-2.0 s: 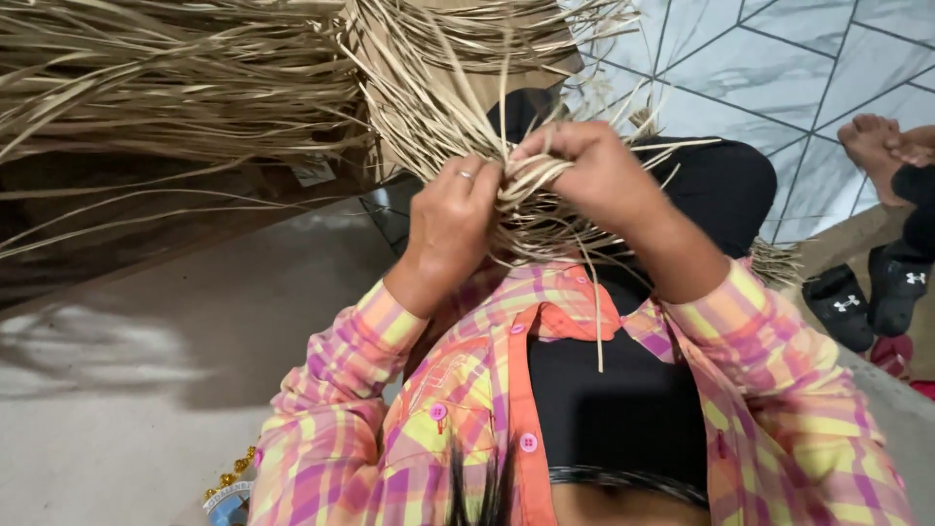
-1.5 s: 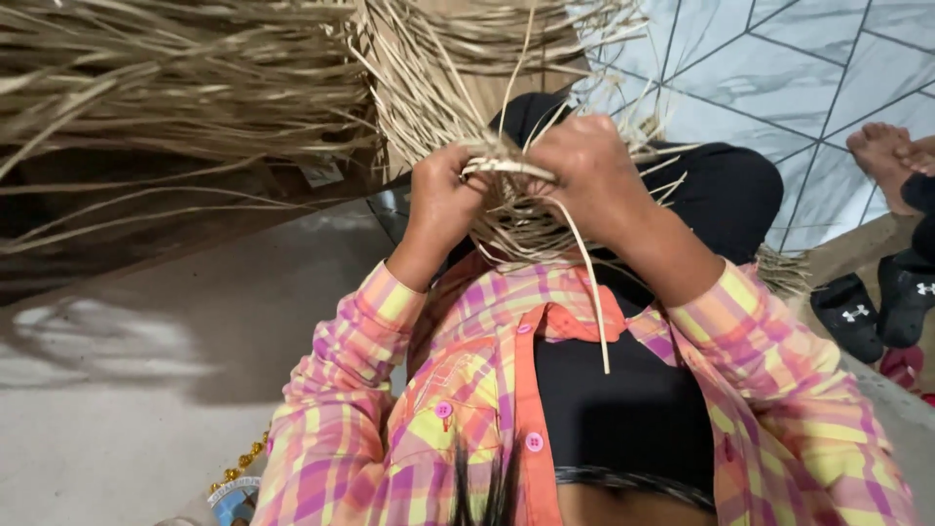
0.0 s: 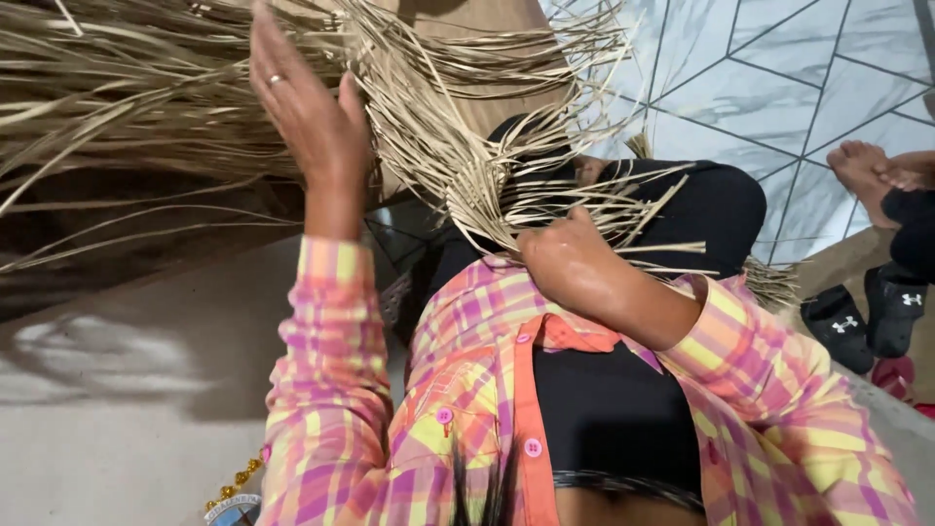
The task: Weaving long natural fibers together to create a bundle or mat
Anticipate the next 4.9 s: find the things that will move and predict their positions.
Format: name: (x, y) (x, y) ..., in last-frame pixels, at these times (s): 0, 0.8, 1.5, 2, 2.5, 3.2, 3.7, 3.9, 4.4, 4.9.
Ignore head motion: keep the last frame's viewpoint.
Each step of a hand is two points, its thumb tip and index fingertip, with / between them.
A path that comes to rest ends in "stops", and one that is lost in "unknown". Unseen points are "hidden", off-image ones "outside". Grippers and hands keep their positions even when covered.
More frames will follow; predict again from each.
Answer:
partly woven straw mat with loose fiber ends: (476, 186) (503, 199) (512, 186) (503, 191) (491, 194) (509, 190) stops
single long straw strand: hidden hidden (592, 142) (619, 157) (742, 94) (569, 146) (559, 133) (555, 137) (587, 155) (458, 125)
left hand: (351, 80)/(274, 17) (534, 229)/(530, 203) (543, 212)/(554, 180) (559, 178)/(586, 152) (561, 177)/(587, 144) (529, 170)/(516, 182) (535, 130)/(523, 141) (520, 116)/(513, 117) (557, 154)/(568, 152) outside
right hand: (532, 256)/(540, 256) (540, 163)/(550, 175) (607, 143)/(618, 141) (642, 163)/(648, 171) unknown

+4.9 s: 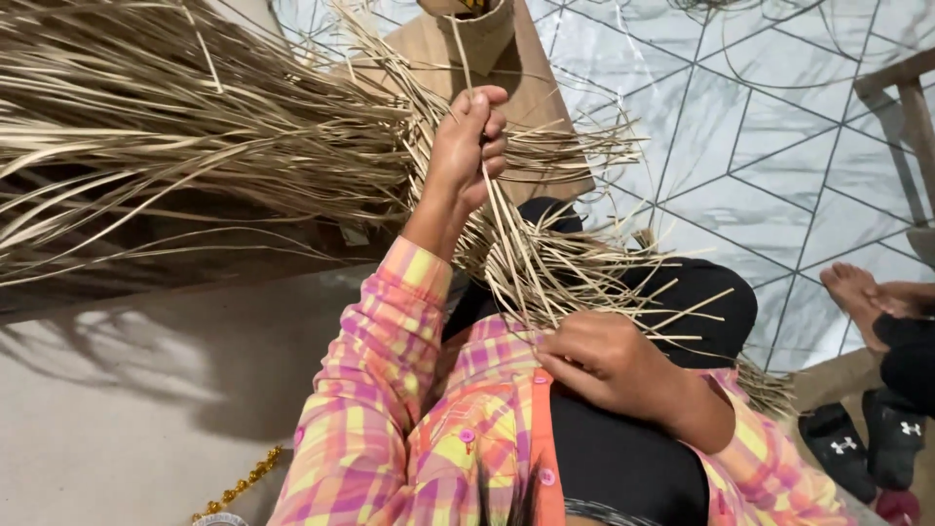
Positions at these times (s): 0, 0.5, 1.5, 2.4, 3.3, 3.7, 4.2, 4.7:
single long straw strand: (497, 205) (490, 205) (367, 213) (546, 265) (504, 247) (504, 244) (507, 246) hidden
left hand: (482, 93)/(499, 95) (466, 78)/(483, 73) (529, 245)/(529, 253) (527, 259)/(543, 228) (484, 261)/(489, 249) (491, 253)/(493, 245) (495, 260)/(493, 252) (498, 264)/(498, 257)
right hand: (544, 358)/(540, 353) (561, 376)/(549, 369) (678, 227)/(671, 222) (560, 276)/(559, 270) (527, 241)/(522, 237) (523, 245)/(525, 241) (520, 244)/(523, 234) (503, 252)/(510, 243)

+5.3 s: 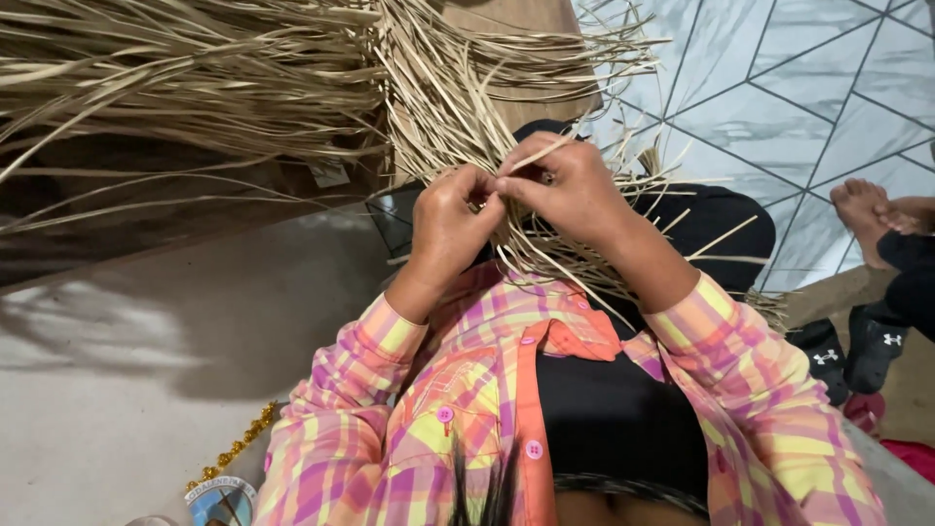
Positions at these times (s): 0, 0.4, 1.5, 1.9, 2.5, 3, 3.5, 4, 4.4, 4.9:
partly woven straw mat with loose fiber ends: (508, 209) (505, 217) (529, 200) (527, 199) (513, 206) (512, 211) (533, 206) (521, 207) stops
right hand: (498, 190)/(506, 183) (501, 212)/(504, 210) (543, 188)/(550, 167) (530, 168)/(540, 159) (506, 219)/(511, 215) (514, 211)/(534, 228) (531, 191)/(547, 177) (521, 221)/(533, 204) (526, 209)/(535, 195) (526, 204)/(537, 207)

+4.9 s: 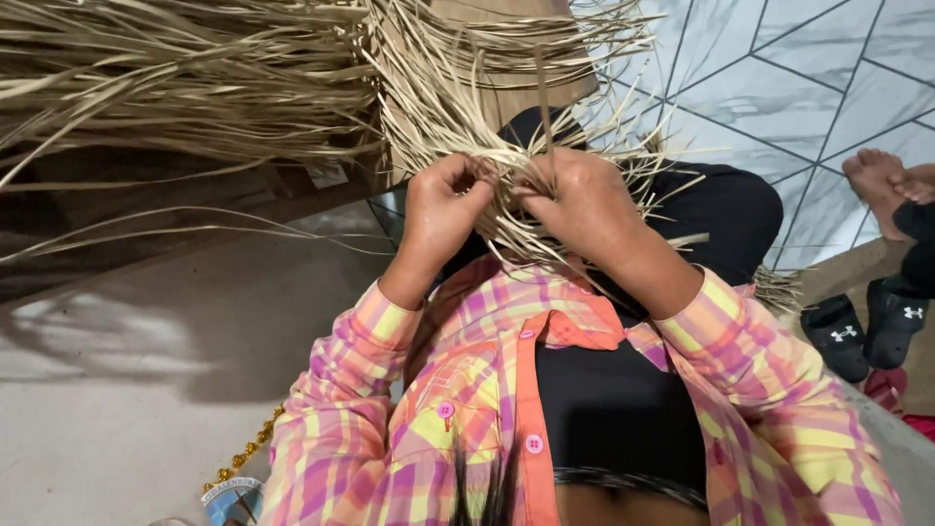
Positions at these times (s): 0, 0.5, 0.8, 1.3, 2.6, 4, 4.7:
partly woven straw mat with loose fiber ends: (503, 197) (502, 201) (521, 187) (512, 191) (517, 190) (540, 187) (516, 179)
left hand: (492, 185)/(492, 183) (498, 180)/(497, 179) (503, 176)/(497, 173) (506, 170)/(500, 177) (495, 184)/(497, 170) (547, 190)/(548, 159) (593, 226)/(593, 166)
right hand: (519, 195)/(530, 197) (512, 195)/(519, 190) (548, 158)/(546, 136) (512, 161)/(531, 160) (611, 156)/(616, 91) (602, 113)/(601, 125) (556, 47)/(565, 42)

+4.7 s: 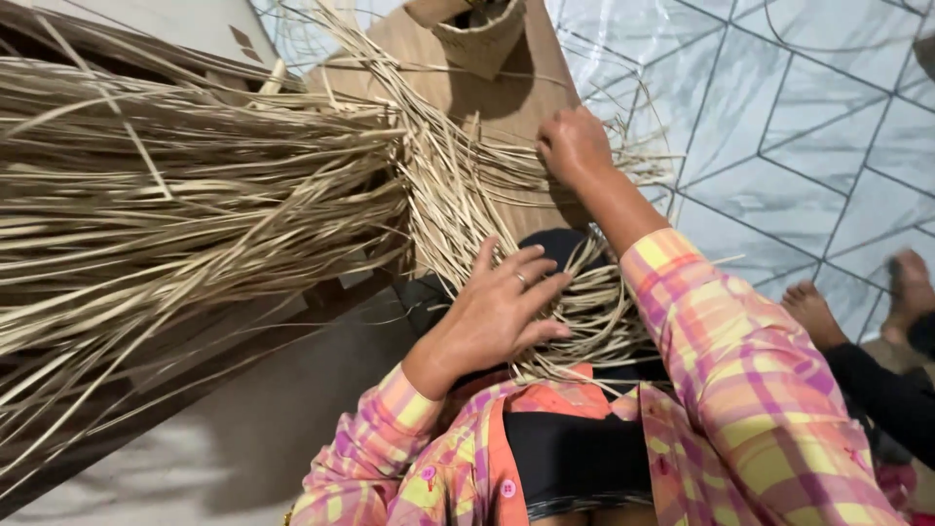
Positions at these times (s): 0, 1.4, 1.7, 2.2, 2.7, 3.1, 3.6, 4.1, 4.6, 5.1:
single long straw strand: (535, 149) (560, 250) (554, 264) (559, 280) (664, 261) (659, 265) (694, 223) (631, 288) (485, 268) (515, 295)
left hand: (567, 336)/(567, 276) (519, 88)/(545, 89) (512, 83)/(538, 86) (507, 90)/(530, 89) (646, 263)/(667, 248) (654, 264)/(660, 260) (582, 232)/(567, 240) (631, 275)/(626, 276) (356, 209)/(378, 195) (460, 279)/(458, 274)
right hand: (541, 145)/(548, 141) (610, 396)/(588, 376) (636, 442)/(613, 439) (666, 479)/(642, 482) (671, 283)/(669, 258) (672, 262)/(665, 259) (845, 232)/(838, 225) (636, 296)/(629, 293) (617, 303)/(614, 294) (547, 297)/(557, 298)

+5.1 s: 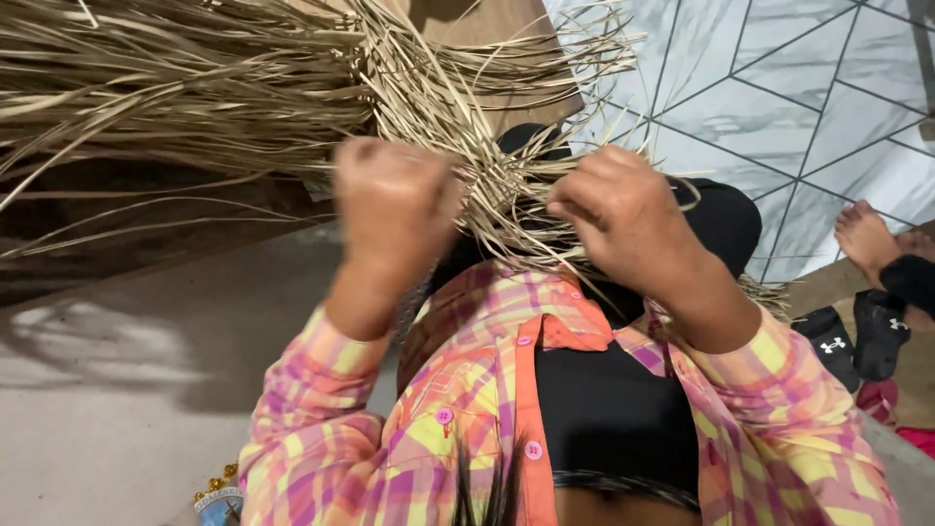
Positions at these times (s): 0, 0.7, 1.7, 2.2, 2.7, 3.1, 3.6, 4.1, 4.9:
partly woven straw mat with loose fiber ends: (492, 183) (492, 183) (499, 200) (495, 205) (499, 208) (498, 201) (494, 211) (498, 204) (513, 202)
single long straw strand: (511, 197) (537, 172) (497, 180) (489, 188) (493, 189) hidden hidden hidden hidden
left hand: (451, 181)/(450, 173) (483, 201)/(481, 199) (476, 201)/(479, 188) (474, 200)/(477, 190) (489, 206)/(484, 194) (481, 202)/(478, 192) (481, 197)/(483, 191) (484, 198)/(486, 189) (501, 205)/(494, 201)
right hand: (547, 199)/(558, 200) (594, 136)/(590, 134) (520, 172)/(509, 159) (508, 189)/(508, 180) (506, 186)/(512, 178) (495, 172)/(504, 160) (500, 217)/(510, 205) (512, 203)/(523, 211) (548, 174)/(554, 157)

